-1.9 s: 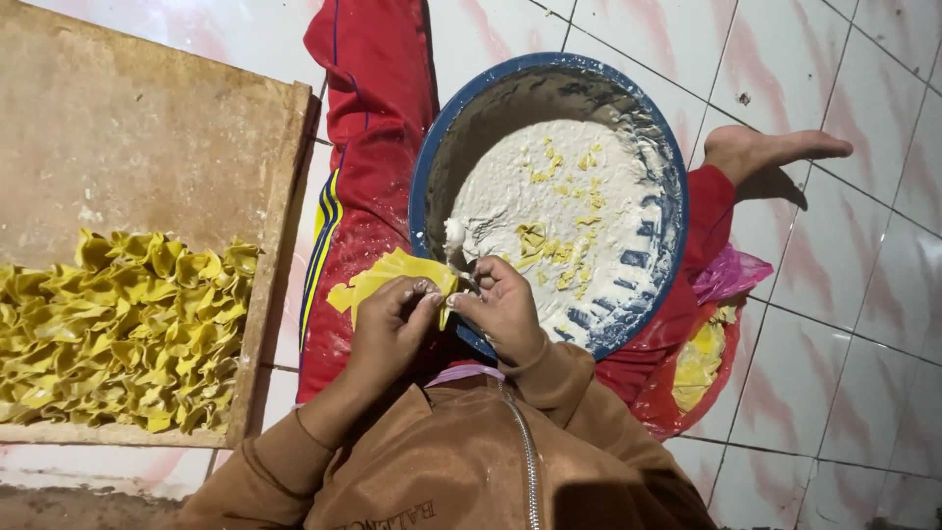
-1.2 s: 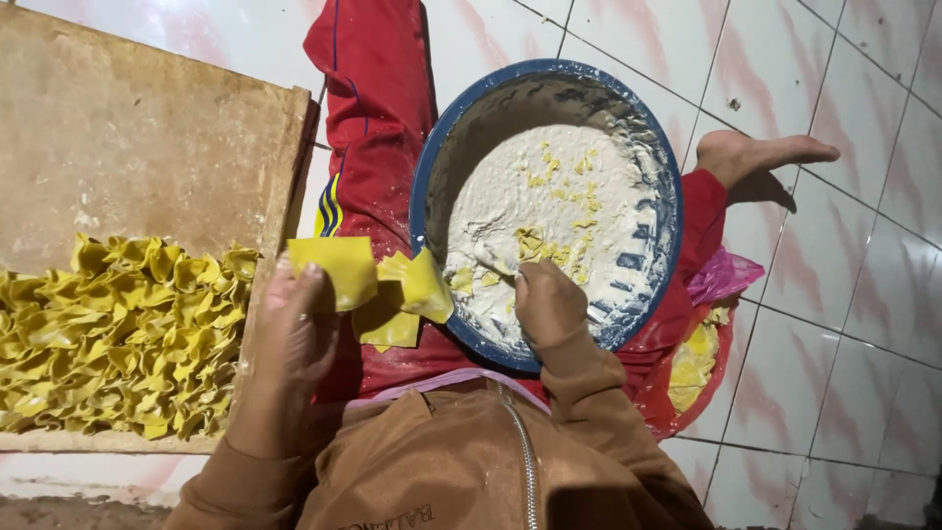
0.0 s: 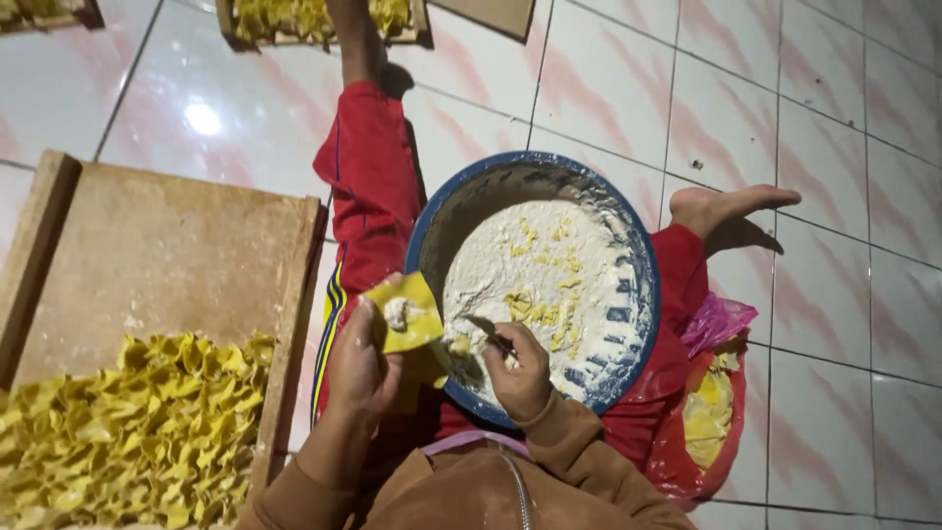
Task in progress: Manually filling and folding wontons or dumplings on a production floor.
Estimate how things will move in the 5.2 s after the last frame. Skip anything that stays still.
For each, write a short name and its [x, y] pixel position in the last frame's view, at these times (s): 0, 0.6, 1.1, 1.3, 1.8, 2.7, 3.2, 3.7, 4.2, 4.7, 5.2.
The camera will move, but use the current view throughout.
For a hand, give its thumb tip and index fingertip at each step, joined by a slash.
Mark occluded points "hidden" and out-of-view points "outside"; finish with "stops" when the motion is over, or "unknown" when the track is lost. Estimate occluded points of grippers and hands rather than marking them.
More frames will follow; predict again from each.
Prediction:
metal fork: [489, 339] [491, 363] [512, 363] [502, 374] [508, 343] [489, 352] [486, 344] [488, 334] [489, 336] [488, 356] [515, 395]
yellow wonton wrapper: [403, 312] [464, 347] [475, 349] [476, 352] [472, 347] [477, 353] [307, 329] [73, 396] [93, 357] hidden hidden
left hand: [371, 296]/[393, 281] [456, 329]/[468, 358] [466, 345]/[476, 343] [473, 349]/[483, 337] [460, 344]/[461, 334] [465, 369]/[483, 325] [310, 337]/[303, 320] [99, 392]/[83, 395] [110, 359]/[94, 365] [288, 392]/[262, 367] [282, 414]/[258, 361]
right hand: [492, 340]/[489, 328] [494, 383]/[477, 339] [518, 381]/[489, 341] [503, 384]/[484, 346] [495, 349]/[502, 351] [488, 352]/[486, 337] [481, 344]/[485, 332] [487, 336]/[488, 333] [489, 336]/[488, 335] [485, 350]/[485, 351] [536, 402]/[512, 384]

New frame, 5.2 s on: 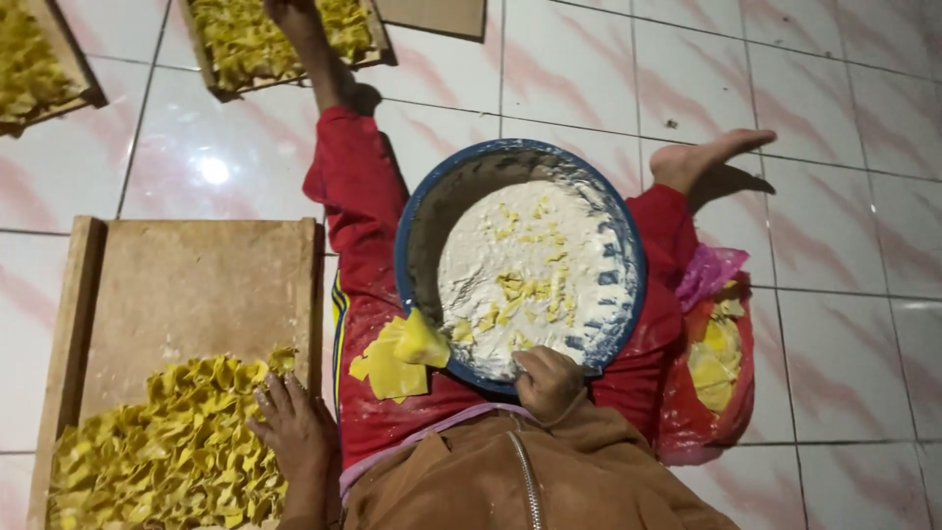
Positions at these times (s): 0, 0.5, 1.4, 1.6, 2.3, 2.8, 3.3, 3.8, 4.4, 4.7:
blue basin of white filling: [521, 266] [522, 240] [520, 231] [520, 231] [521, 232] [521, 234] [524, 225] [531, 162] stops
metal fork: [520, 367] [524, 336] [522, 334] [523, 334] [525, 336] [525, 334] [522, 323] [520, 255] stops
stack of yellow wrappers: [395, 359] [395, 359] [417, 379] [420, 377] [438, 317] [446, 326] [460, 303] [465, 232] [457, 228] [461, 235]
left hand: [315, 419]/[286, 374] [306, 416]/[294, 377] [415, 405]/[385, 368] [416, 401]/[395, 378] [443, 329]/[421, 299] [451, 335]/[442, 322] [467, 310]/[455, 304] [475, 234]/[456, 226] [468, 230]/[451, 227] [466, 236]/[453, 232]
right hand: [540, 371]/[515, 357] [536, 341]/[521, 329] [525, 342]/[520, 325] [527, 340]/[520, 326] [529, 341]/[522, 327] [529, 340]/[524, 329] [528, 325]/[524, 316] [529, 259]/[535, 260] stops

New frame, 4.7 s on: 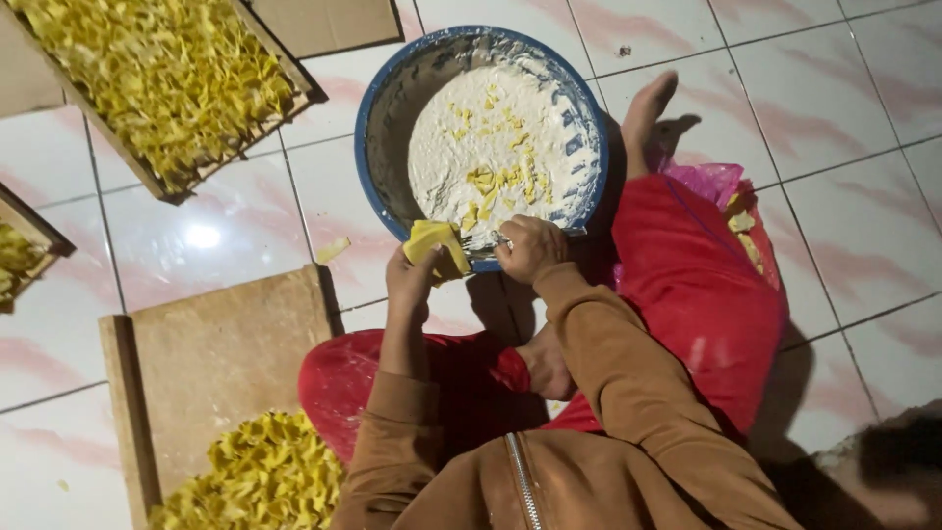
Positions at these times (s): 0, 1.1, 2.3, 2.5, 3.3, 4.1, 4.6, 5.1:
blue basin of white filling: [481, 149] [472, 170] [472, 250] [470, 250] [468, 235] [479, 250] stops
metal fork: [497, 241] [496, 258] [496, 340] [494, 341] [497, 343] [514, 340] [434, 378] [458, 352]
half-filled wooden wonton tray: [235, 434] [235, 434] [229, 442] [226, 443] [190, 406] stops
stack of yellow wrappers: [436, 244] [431, 268] [391, 417] [391, 417] [391, 417] [373, 420] [345, 442] [279, 490]
yellow wonton wrapper: hidden hidden hidden hidden hidden [394, 397] [395, 399] [301, 418]
left hand: [440, 245]/[428, 243] [436, 272]/[424, 269] [311, 363]/[304, 353] [314, 335]/[320, 341] [301, 373]/[296, 356] [399, 424]/[394, 423] [380, 410]/[381, 419] [251, 437]/[271, 404]
right hand: [504, 244]/[512, 246] [503, 261]/[507, 265] [507, 345]/[508, 347] [503, 346]/[505, 347] [511, 343]/[495, 337] [522, 341]/[517, 340] [422, 403]/[427, 399] [470, 360]/[456, 347]

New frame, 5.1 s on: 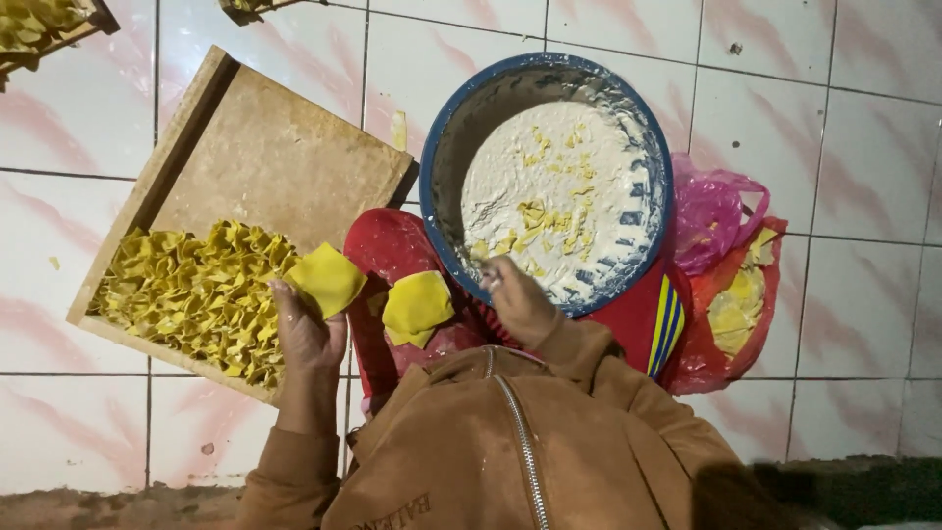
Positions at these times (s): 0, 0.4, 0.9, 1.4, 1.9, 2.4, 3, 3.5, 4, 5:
metal fork: [484, 274] [503, 234] [497, 267] [468, 268] [461, 278] [478, 259] [494, 253] [492, 256] [505, 247] [503, 259]
yellow wonton wrapper: [325, 280] [386, 271] [391, 269] [437, 256] [452, 260] [451, 269] [469, 265] [480, 263] [345, 247] hidden
left hand: [278, 278]/[300, 256] [363, 284]/[364, 275] [364, 271]/[371, 265] [406, 251]/[425, 244] [423, 233]/[449, 263] [439, 274]/[450, 265] [460, 268]/[462, 251] [470, 276]/[472, 265] [354, 257]/[353, 251] [429, 323]/[433, 317]
right hand: [493, 285]/[483, 269] [514, 253]/[511, 251] [500, 272]/[500, 275] [493, 278]/[478, 264] [465, 270]/[463, 269] [474, 264]/[475, 256] [507, 258]/[496, 252] [469, 275]/[484, 262] [508, 267]/[502, 255] [523, 273]/[517, 266]

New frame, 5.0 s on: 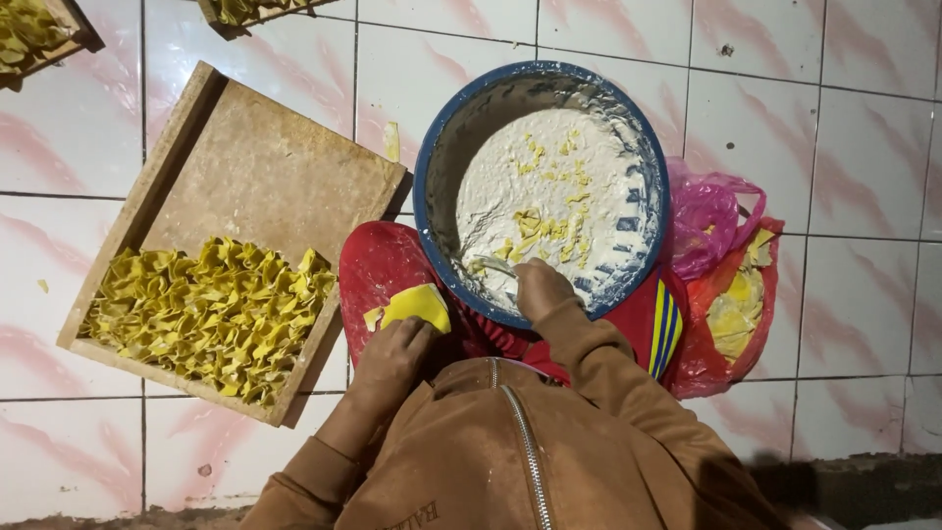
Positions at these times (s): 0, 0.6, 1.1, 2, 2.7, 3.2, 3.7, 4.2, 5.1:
metal fork: [500, 266] [480, 275] [480, 281] [471, 283] [469, 302] [488, 279] [464, 295] [516, 269] [496, 281]
yellow wonton wrapper: [417, 306] [419, 273] [416, 266] [454, 297] [453, 296] [463, 300] [446, 309] [288, 261] hidden
left hand: [427, 335]/[431, 329] [405, 270]/[402, 269] [392, 264]/[401, 253] [444, 299]/[448, 279] [449, 301]/[450, 290] [457, 300]/[452, 286] [453, 316]/[448, 298] [300, 263]/[292, 267] [432, 338]/[432, 335]
right hand: [521, 280]/[515, 274] [499, 291]/[487, 279] [490, 294]/[486, 278] [467, 291]/[472, 288] [483, 295]/[467, 291] [480, 293]/[479, 302] [463, 300]/[459, 300] [517, 286]/[515, 278] [496, 286]/[493, 282]

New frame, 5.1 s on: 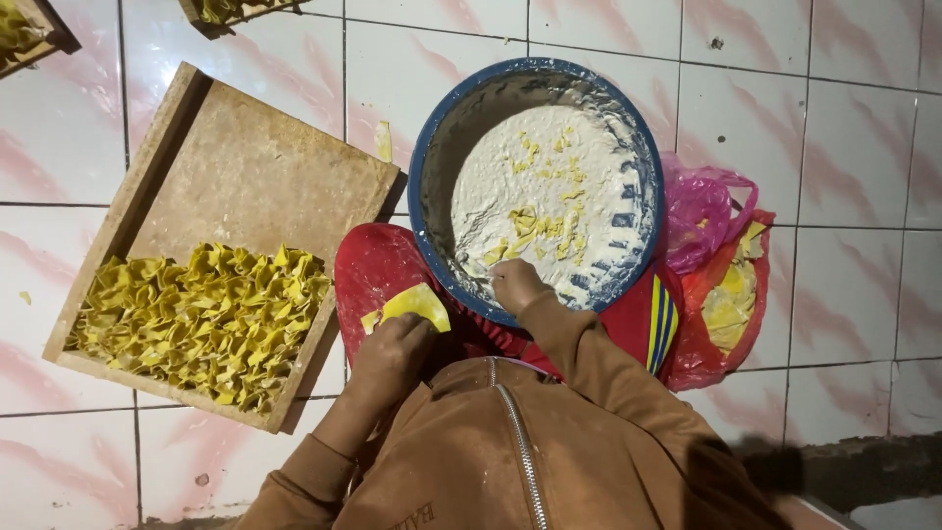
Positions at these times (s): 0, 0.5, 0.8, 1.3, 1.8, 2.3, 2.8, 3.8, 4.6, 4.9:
metal fork: [490, 277] [450, 268] [463, 268] [451, 269] [469, 276] [460, 285] [463, 273] [489, 269] [455, 278] [504, 254]
stack of yellow wrappers: [412, 311] [426, 299] [432, 299] [423, 338] stops
yellow wonton wrapper: [417, 306] [428, 281] [399, 286] [423, 273] [419, 266] [439, 272] [449, 287] [459, 285] [448, 288] [302, 253]
left hand: [428, 337]/[427, 334] [431, 298]/[428, 301] [385, 294]/[390, 294] [391, 273]/[410, 262] [390, 254]/[413, 245] [418, 262]/[437, 285] [427, 282]/[437, 297] [451, 286]/[452, 271] [457, 304]/[448, 280] [306, 251]/[290, 251]
right hand: [490, 282]/[487, 278] [441, 300]/[451, 270] [463, 288]/[468, 270] [475, 284]/[459, 271] [464, 291]/[468, 267] [458, 289]/[457, 270] [464, 279]/[465, 260] [486, 273]/[481, 267] [458, 287]/[452, 283] [501, 274]/[497, 263]

